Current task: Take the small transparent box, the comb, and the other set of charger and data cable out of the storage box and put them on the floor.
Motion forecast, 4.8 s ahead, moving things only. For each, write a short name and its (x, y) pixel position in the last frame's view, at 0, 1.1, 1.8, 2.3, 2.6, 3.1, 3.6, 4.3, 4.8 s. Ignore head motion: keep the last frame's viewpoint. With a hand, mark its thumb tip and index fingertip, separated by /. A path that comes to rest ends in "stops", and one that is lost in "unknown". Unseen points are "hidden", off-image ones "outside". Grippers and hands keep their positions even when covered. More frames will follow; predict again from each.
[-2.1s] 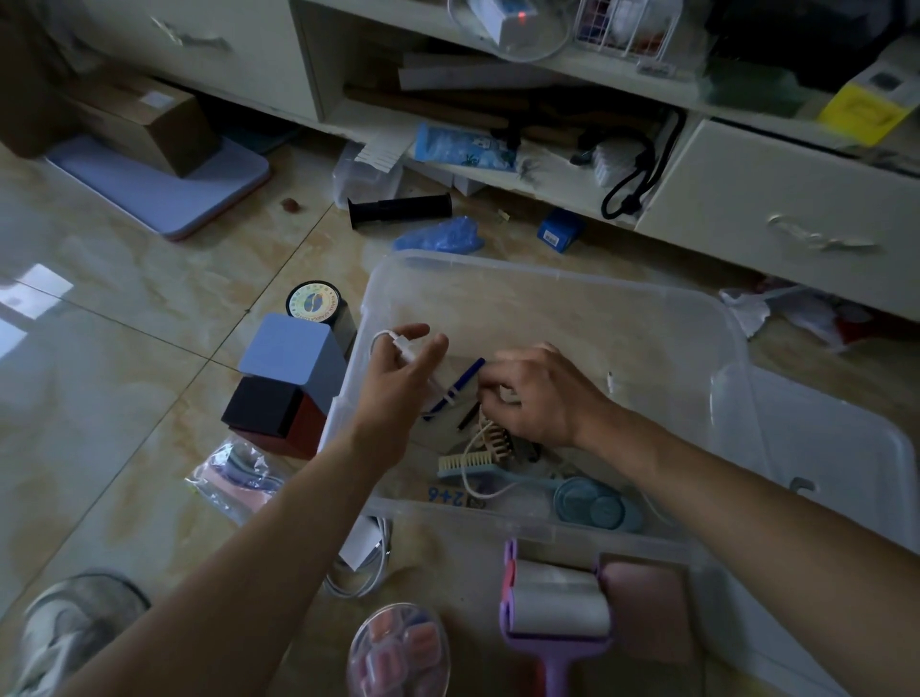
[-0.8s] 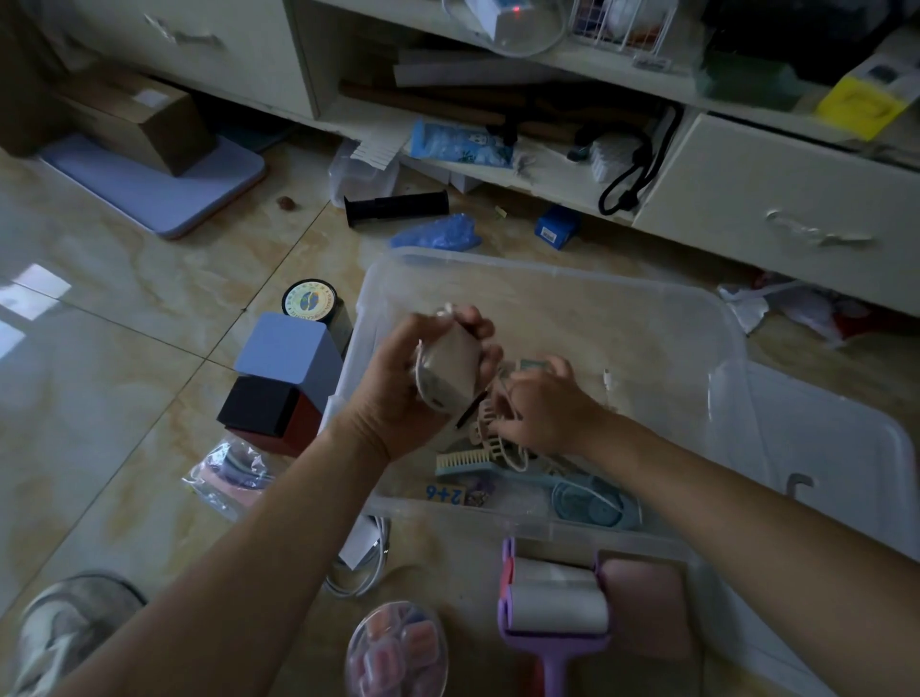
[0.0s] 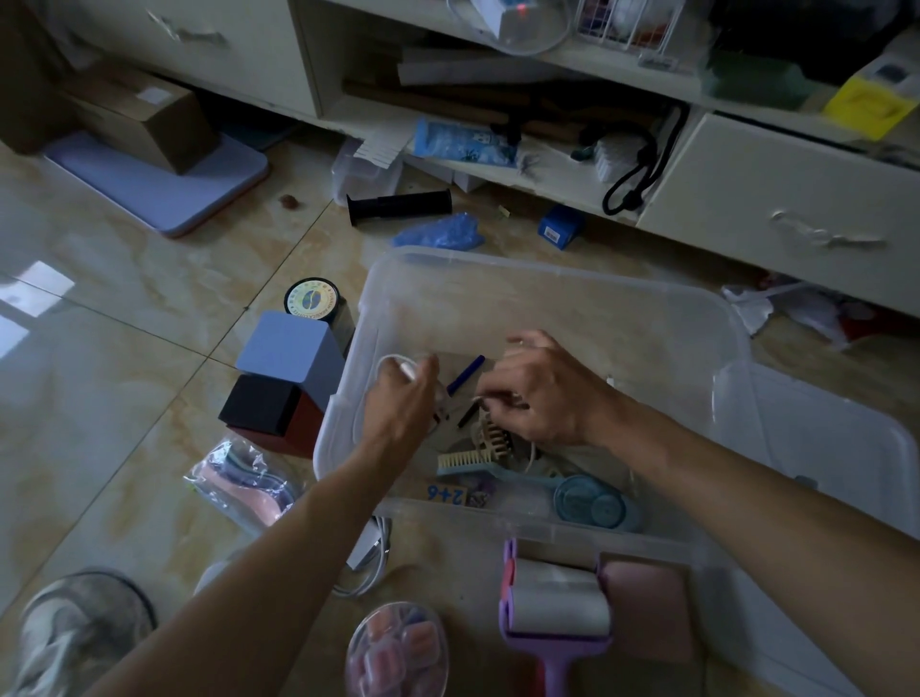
white charger with cable: (425, 388) (446, 420) (421, 413) (412, 371) (443, 409) (389, 363) (439, 396) (447, 386) (454, 371)
left hand: (431, 351)/(419, 367) (497, 416)/(488, 421) (450, 388)/(453, 396) (420, 347)/(465, 350) (456, 385)/(492, 394) (401, 338)/(435, 343) (447, 370)/(494, 380) (485, 367)/(492, 407) (468, 332)/(507, 330)
right hand: (487, 394)/(486, 401) (472, 397)/(478, 389) (531, 337)/(530, 338) (586, 370)/(592, 396) (554, 344)/(533, 304) (581, 463)/(592, 463) (453, 375)/(428, 365) (480, 351)/(499, 387) (516, 346)/(523, 406)

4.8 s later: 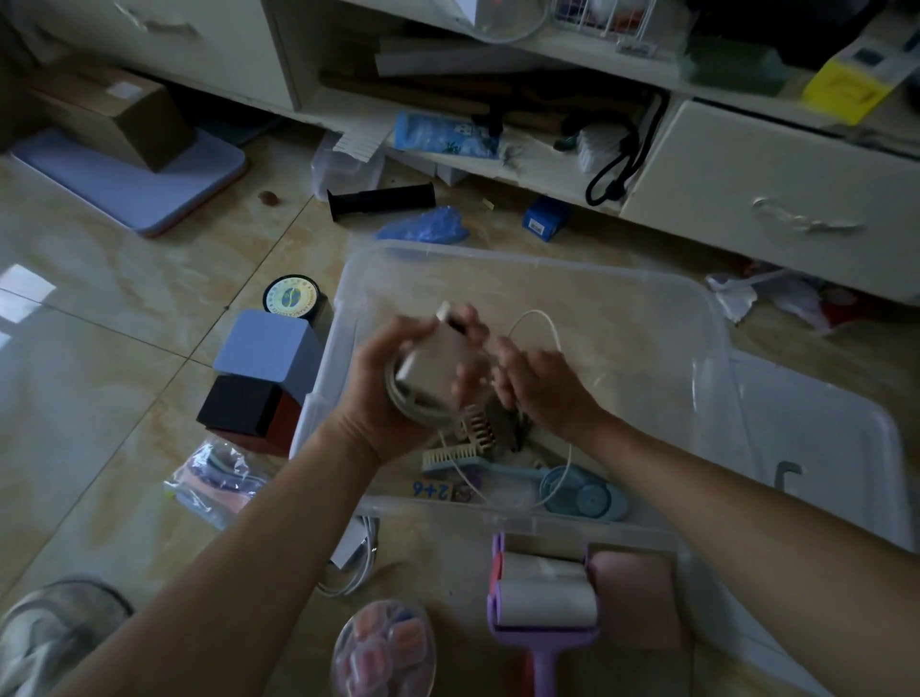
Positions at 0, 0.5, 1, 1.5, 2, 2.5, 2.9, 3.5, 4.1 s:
white charger with cable: (434, 366) (415, 370) (453, 407) (388, 353) (443, 461) (395, 349) (411, 386) (418, 373) (429, 394)
left hand: (445, 326)/(485, 324) (454, 345)/(444, 369) (479, 372)/(500, 381) (455, 334)/(424, 337) (490, 445)/(493, 461) (435, 321)/(420, 292) (464, 355)/(462, 402) (422, 334)/(432, 330) (420, 345)/(452, 362)
right hand: (498, 339)/(506, 400) (459, 396)/(455, 391) (472, 396)/(461, 383) (471, 452)/(495, 447) (487, 353)/(493, 351) (472, 441)/(483, 442) (467, 372)/(461, 366) (471, 392)/(459, 400) (403, 381)/(433, 383)

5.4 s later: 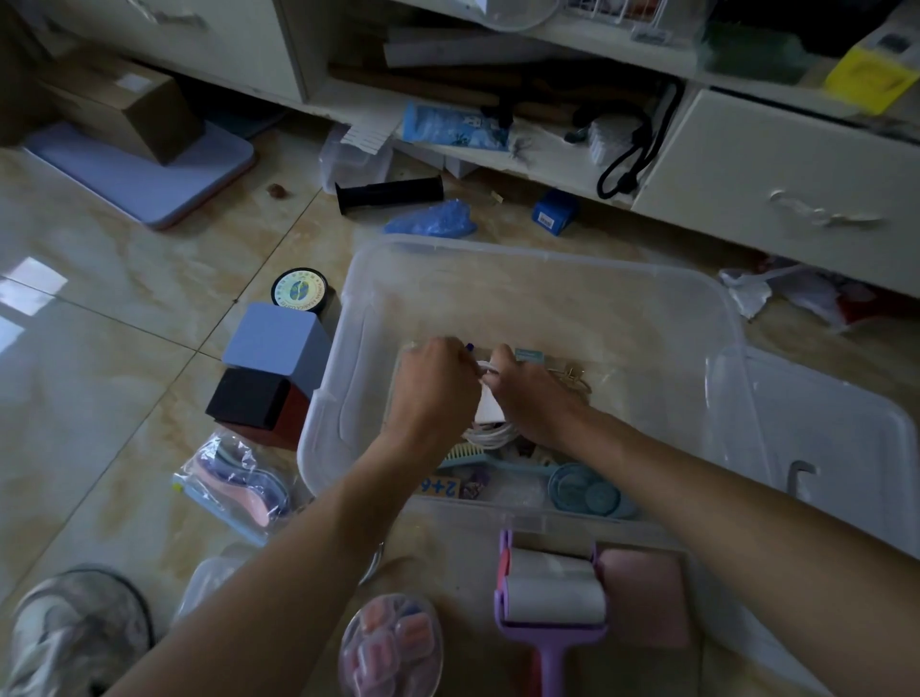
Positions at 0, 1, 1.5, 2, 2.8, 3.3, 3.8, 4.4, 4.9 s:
white charger with cable: (489, 407) (482, 383) (478, 426) (488, 410) (439, 358) (251, 338) (306, 564) (346, 513) (337, 545)
left hand: (455, 366)/(468, 367) (462, 395)/(473, 394) (459, 350)/(479, 373) (479, 362)/(482, 370) (396, 316)/(424, 337) (173, 312)/(229, 338) (250, 512)/(276, 549) (314, 489)/(320, 497) (314, 513)/(327, 501)
right hand: (500, 376)/(499, 374) (486, 336)/(503, 358) (455, 366)/(468, 371) (474, 348)/(488, 365) (473, 306)/(456, 348) (255, 289)/(262, 314) (308, 549)/(327, 557) (347, 499)/(384, 487) (338, 536)/(367, 542)

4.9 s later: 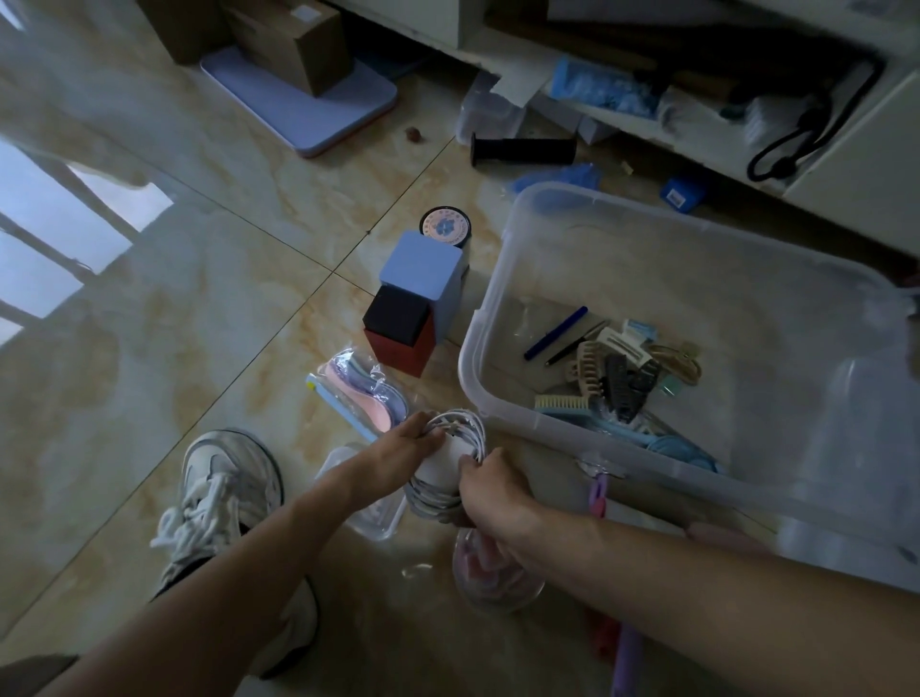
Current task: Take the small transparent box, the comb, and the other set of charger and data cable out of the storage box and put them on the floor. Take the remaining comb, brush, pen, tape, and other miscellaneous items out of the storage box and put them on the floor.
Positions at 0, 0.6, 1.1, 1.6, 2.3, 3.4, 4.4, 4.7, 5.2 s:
white charger with cable: (446, 461) (462, 441) (465, 446) (460, 450) (480, 458) stops
bunch of hair claw clips: (622, 371) (622, 371) (622, 371) (622, 371) (622, 371) (627, 371) (628, 352) (606, 358) (599, 355)
left hand: (442, 425)/(448, 420) (446, 414)/(435, 418) (449, 424)/(427, 404) (460, 421)/(454, 394) (418, 258)/(435, 236) (614, 375)/(614, 374) (618, 385)/(604, 352) (607, 379)/(578, 343) (594, 371)/(558, 342)
right hand: (459, 449)/(475, 463) (471, 433)/(477, 444) (484, 433)/(492, 438) (489, 442)/(490, 425) (517, 374)/(540, 391) (616, 391)/(627, 378) (629, 316)/(625, 347) (623, 349)/(612, 318) (621, 396)/(629, 362)

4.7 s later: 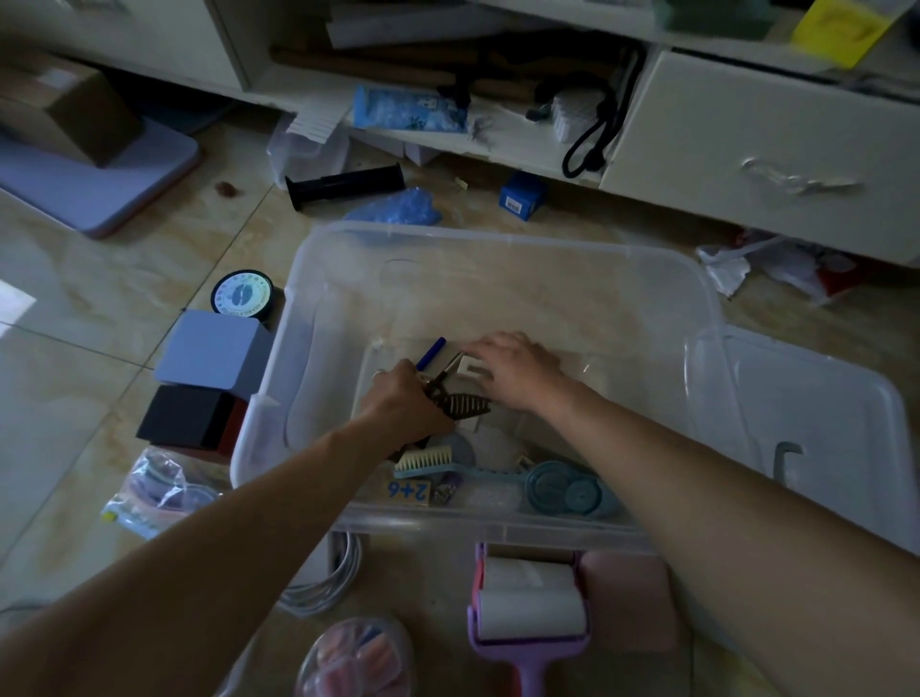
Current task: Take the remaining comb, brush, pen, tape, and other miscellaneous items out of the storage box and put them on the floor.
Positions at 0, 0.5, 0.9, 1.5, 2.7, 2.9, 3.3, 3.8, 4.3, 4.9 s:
bunch of hair claw clips: (457, 397) (452, 394) (434, 381) (447, 366) (501, 416) (573, 539) outside outside (604, 681) (615, 679)
left hand: (458, 424)/(425, 388) (443, 417)/(404, 392) (435, 399)/(393, 384) (465, 383)/(435, 382) (559, 358)/(522, 372) (624, 499)/(608, 503) outside/(654, 671) outside/(617, 683) outside/(544, 655) outside/(559, 678)
right hand: (478, 380)/(463, 348) (491, 430)/(494, 389) (539, 319)/(558, 294) (517, 331)/(522, 342) (519, 363)/(487, 390) (644, 469)/(561, 493) (713, 656)/outside (656, 667)/(622, 681) (655, 694)/outside outside/(669, 669)

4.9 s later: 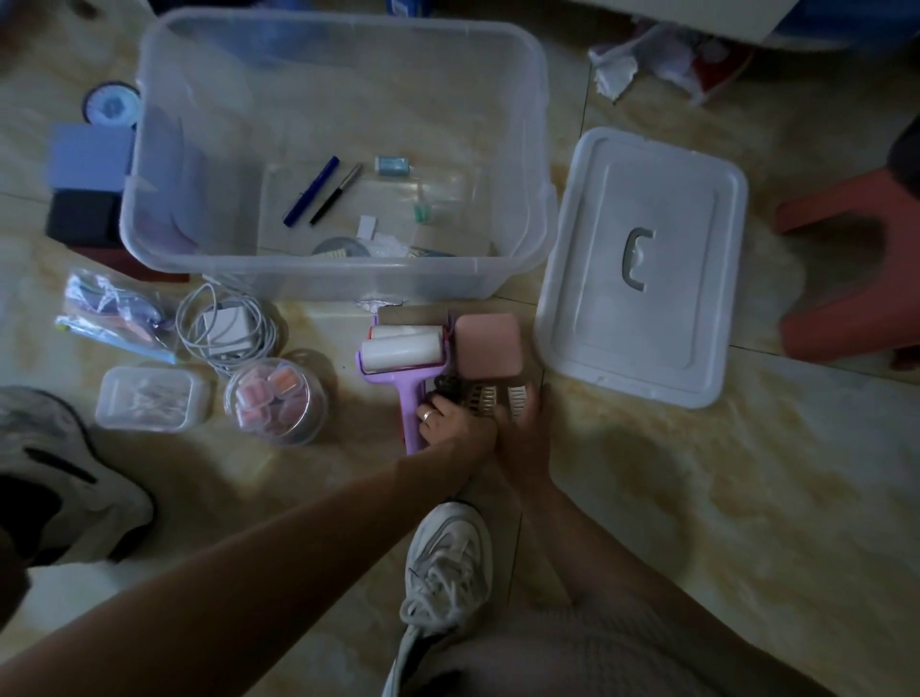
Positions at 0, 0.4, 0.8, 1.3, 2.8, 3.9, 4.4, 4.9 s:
bunch of hair claw clips: (483, 404) (473, 439) stops
small brush with blue handle: (334, 256) (334, 256) (334, 256) (339, 258) (223, 125) (473, 374) (470, 408) (387, 474)
flat beige rectangular box: (450, 240) (450, 240) (446, 244) (442, 248) (354, 139) (511, 331) (509, 333) (475, 326)
left hand: (486, 411)/(435, 400) (485, 376)/(489, 377) (372, 160)/(400, 151) (326, 253)/(335, 234) (318, 130)/(322, 139) (477, 366)/(475, 370) (479, 364)/(481, 364) (425, 372)/(440, 365)
right hand: (497, 406)/(519, 391) (509, 355)/(502, 355) (422, 102)/(414, 121) (438, 247)/(453, 232) (333, 94)/(333, 120) (478, 339)/(510, 332) (477, 344)/(513, 334) (442, 330)/(477, 326)

